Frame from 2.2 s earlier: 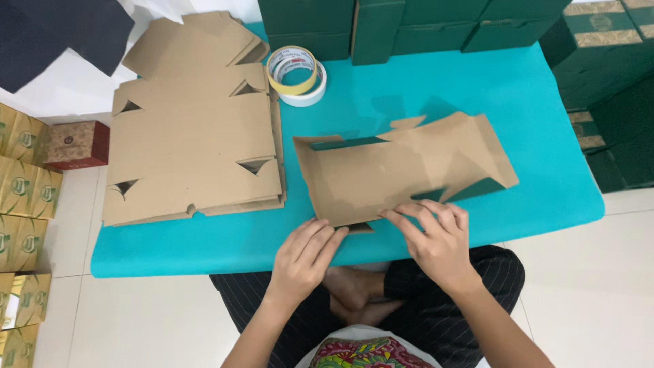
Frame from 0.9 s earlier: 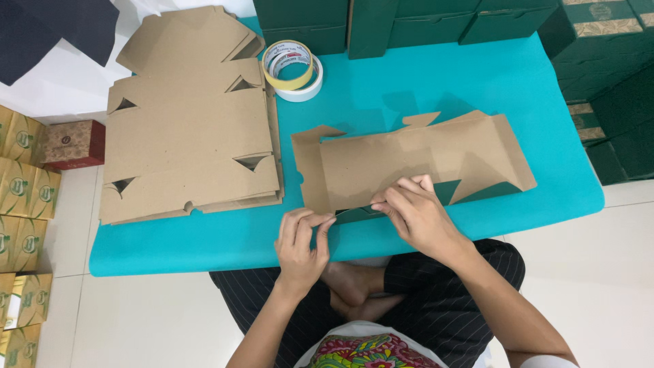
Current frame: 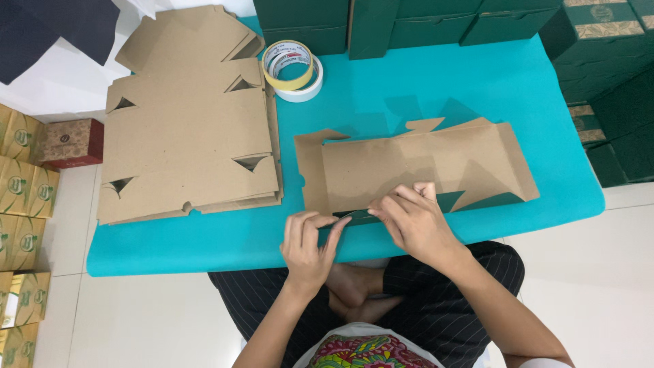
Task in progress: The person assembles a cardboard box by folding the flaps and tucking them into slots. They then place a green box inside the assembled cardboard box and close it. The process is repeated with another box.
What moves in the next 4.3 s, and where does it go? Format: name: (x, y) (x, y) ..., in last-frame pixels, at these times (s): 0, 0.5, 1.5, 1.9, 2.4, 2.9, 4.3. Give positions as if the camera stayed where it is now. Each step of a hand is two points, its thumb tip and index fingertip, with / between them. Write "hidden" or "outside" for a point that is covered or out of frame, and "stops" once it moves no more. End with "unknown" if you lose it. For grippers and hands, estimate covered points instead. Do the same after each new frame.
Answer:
green and brown folding cardboard box: (411, 171) (419, 174) (426, 174) (424, 176) (421, 177) (444, 167) (440, 157)
left hand: (346, 217)/(332, 223) (346, 224)/(351, 217) (356, 227)/(357, 223) (345, 228)/(340, 211) (355, 218)/(353, 219) (372, 215)/(361, 221) (376, 216)/(370, 225)
right hand: (373, 208)/(381, 216) (375, 209)/(374, 212) (375, 213)/(370, 216) (464, 221)/(460, 206) (460, 221)/(462, 208) (437, 223)/(426, 221) (431, 212)/(415, 206)

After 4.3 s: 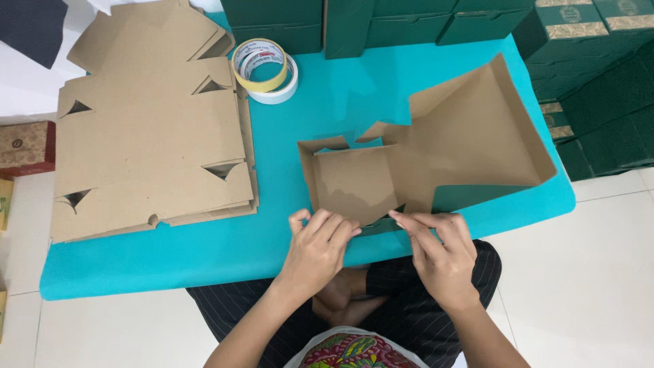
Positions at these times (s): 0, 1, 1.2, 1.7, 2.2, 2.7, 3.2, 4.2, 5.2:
green and brown folding cardboard box: (419, 164) (418, 156) (415, 156) (417, 154) (422, 163) (406, 161) (395, 161) (380, 170) (386, 177)
left hand: (356, 225)/(349, 234) (362, 234)/(359, 236) (357, 233)/(363, 233) (366, 237)/(384, 223) (371, 244)/(381, 234) (361, 242)/(373, 240) (349, 246)/(343, 241) (351, 240)/(346, 244) (282, 253)/(294, 239)
right hand: (411, 220)/(395, 214) (411, 214)/(401, 217) (415, 216)/(406, 222) (414, 223)/(408, 223) (423, 224)/(410, 221) (410, 238)/(394, 228) (390, 236)/(382, 214) (403, 237)/(378, 217) (426, 162)/(406, 163)

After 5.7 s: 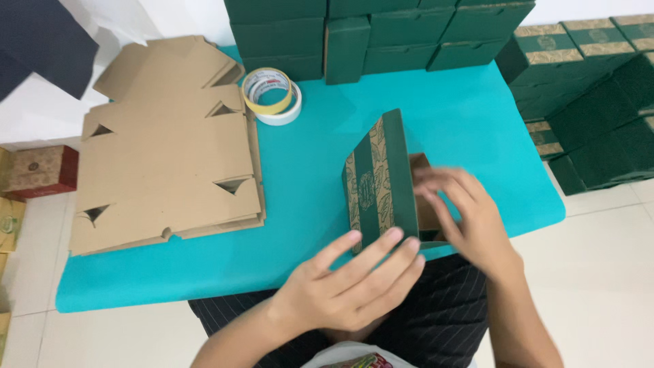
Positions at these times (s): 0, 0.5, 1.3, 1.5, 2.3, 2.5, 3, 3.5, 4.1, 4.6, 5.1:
green and brown folding cardboard box: (390, 189) (347, 191) (332, 182) (332, 176) (327, 175) (328, 174) (333, 169) (334, 169) (338, 168) (334, 171) (332, 171)
left hand: (406, 287)/(422, 261) (289, 248)/(268, 243) (247, 245)/(251, 220) (341, 233)/(310, 221) (368, 239)/(368, 217) (373, 236)/(365, 220) (377, 222)/(371, 223) (369, 223)/(375, 220) (372, 228)/(382, 220) (363, 222)/(367, 226) (368, 227)/(367, 226)
right hand: (426, 196)/(416, 189) (406, 237)/(398, 232) (391, 221)/(387, 217) (389, 220)/(384, 215) (406, 224)/(412, 218) (410, 222)/(416, 222) (417, 215)/(426, 219) (409, 213)/(421, 218) (396, 221)/(399, 222) (409, 217)/(401, 221) (395, 221)/(399, 224)

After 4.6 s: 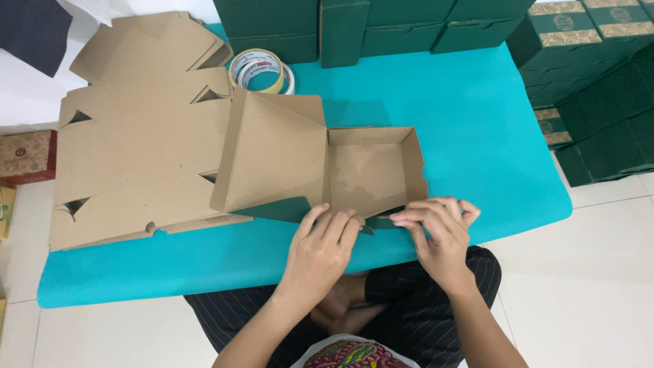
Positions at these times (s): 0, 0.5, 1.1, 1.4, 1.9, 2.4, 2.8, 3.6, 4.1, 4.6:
green and brown folding cardboard box: (322, 166) (320, 166) (320, 164) (320, 163) (319, 161) (326, 158) (339, 156) (352, 162) (341, 156) (341, 157)
left hand: (353, 220)/(357, 224) (358, 225)/(358, 224) (344, 232)/(350, 226) (354, 233)/(347, 231) (346, 228)/(343, 231) (357, 223)/(353, 223) (364, 222)/(360, 221) (357, 269)/(338, 238) (314, 226)/(288, 183) (280, 137)/(236, 105)
right hand: (402, 215)/(394, 219) (387, 219)/(391, 223) (388, 219)/(381, 214) (385, 219)/(386, 214) (381, 219)/(388, 225) (379, 223)/(388, 229) (380, 229)/(378, 224) (462, 187)/(464, 156) (386, 237)/(400, 201) (447, 108)/(450, 72)

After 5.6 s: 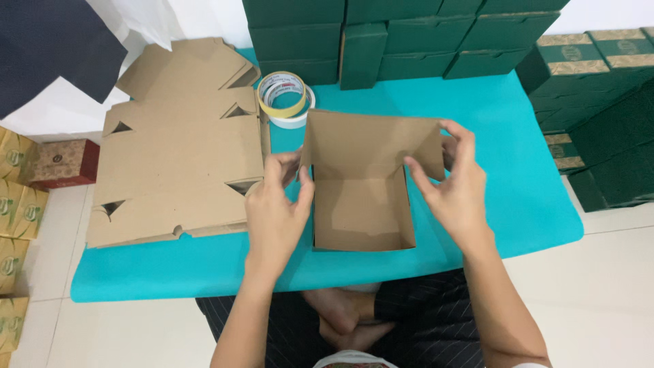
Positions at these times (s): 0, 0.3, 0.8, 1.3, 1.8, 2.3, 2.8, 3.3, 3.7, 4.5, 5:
green and brown folding cardboard box: (365, 182) (366, 183) (366, 190) (370, 210) (366, 209) (363, 211) (361, 208) stops
left hand: (304, 172)/(299, 160) (311, 160)/(310, 141) (307, 161)/(305, 152) (298, 214)/(308, 183) (309, 234)/(307, 199) (313, 239)/(310, 200) (333, 256)/(318, 204) (332, 255)/(330, 218) (328, 254)/(331, 220) (347, 220)/(342, 174) (344, 216)/(340, 174)
right hand: (409, 161)/(443, 123) (393, 160)/(431, 119) (396, 161)/(428, 145) (399, 204)/(399, 185) (433, 232)/(406, 192) (419, 234)/(399, 205) (402, 250)/(393, 214) (401, 249)/(391, 220) (400, 247)/(386, 224) (380, 226)/(372, 193) (378, 228)/(372, 192)

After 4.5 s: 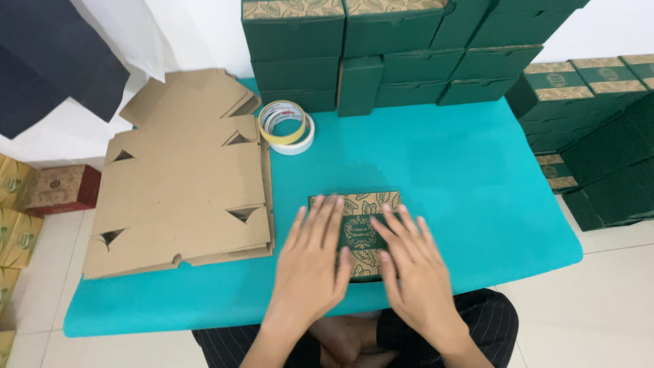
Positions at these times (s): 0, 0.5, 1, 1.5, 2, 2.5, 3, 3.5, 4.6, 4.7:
green and brown folding cardboard box: (358, 235) (360, 234) (362, 229) (395, 173) (412, 3) outside outside (380, 9) hidden hidden
left hand: (348, 247)/(342, 201) (345, 243)/(340, 201) (348, 276)/(314, 229) (342, 261)/(324, 216) (344, 256)/(332, 219) (347, 256)/(338, 223) (349, 256)/(336, 221) (326, 279)/(334, 263) (194, 259)/(195, 225) (193, 257)/(196, 231)
right hand: (381, 253)/(372, 220) (379, 255)/(372, 219) (390, 275)/(405, 231) (422, 215)/(440, 182) (430, 24)/outside outside outside (395, 100)/(408, 88) (307, 286)/(294, 277) (257, 256)/(250, 250)

